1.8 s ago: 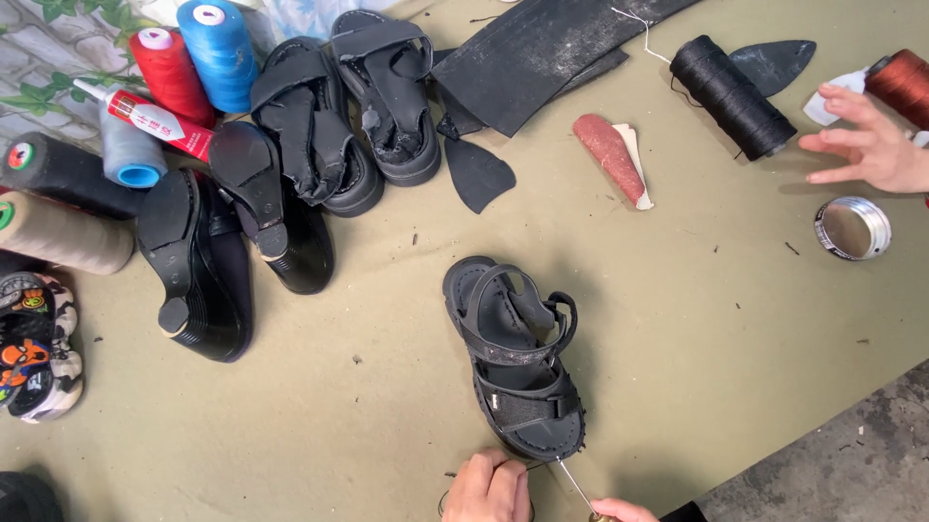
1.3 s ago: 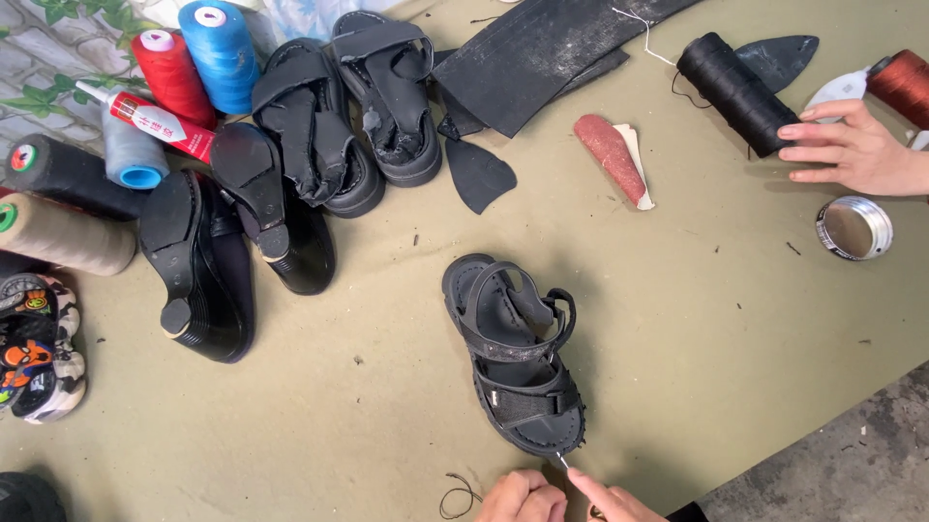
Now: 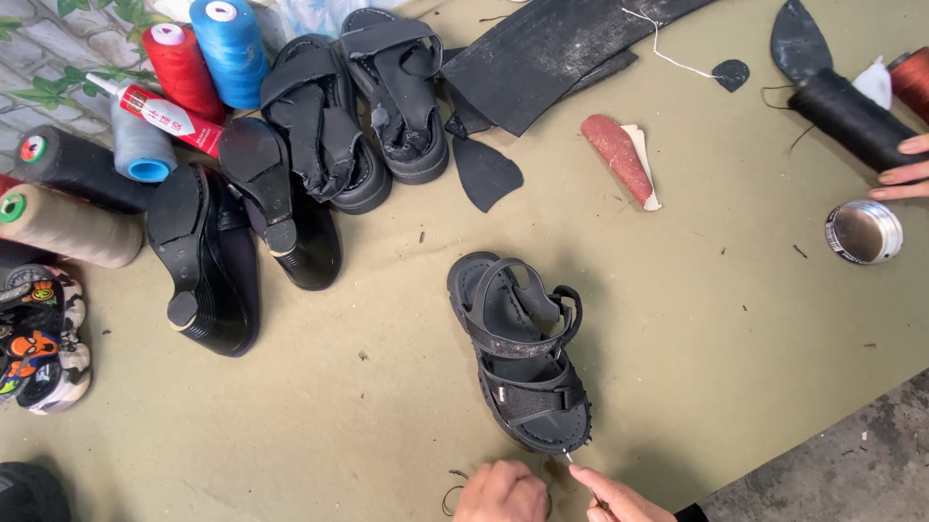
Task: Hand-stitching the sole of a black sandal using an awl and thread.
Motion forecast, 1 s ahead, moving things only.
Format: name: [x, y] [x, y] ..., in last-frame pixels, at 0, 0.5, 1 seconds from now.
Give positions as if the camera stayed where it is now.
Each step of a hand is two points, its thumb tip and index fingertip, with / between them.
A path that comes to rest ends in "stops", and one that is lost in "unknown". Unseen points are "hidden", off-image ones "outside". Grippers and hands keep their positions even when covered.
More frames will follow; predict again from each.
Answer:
right hand: [596, 517]/[573, 469] [586, 509]/[582, 455] [590, 504]/[586, 453]

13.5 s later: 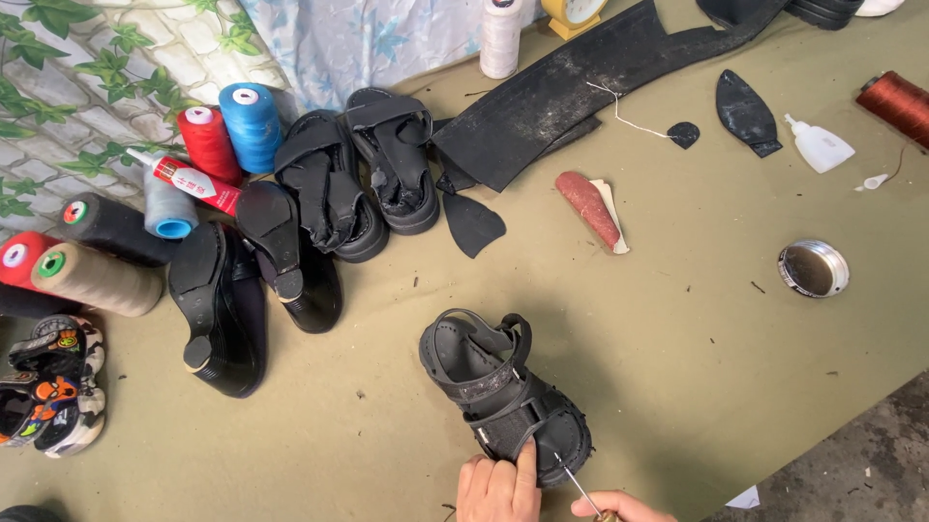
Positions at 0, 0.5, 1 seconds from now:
black stitching thread: [449, 509] [453, 499] [457, 492]
left hand: [507, 473]/[528, 440] [544, 482]/[522, 451] [544, 495]/[527, 469]

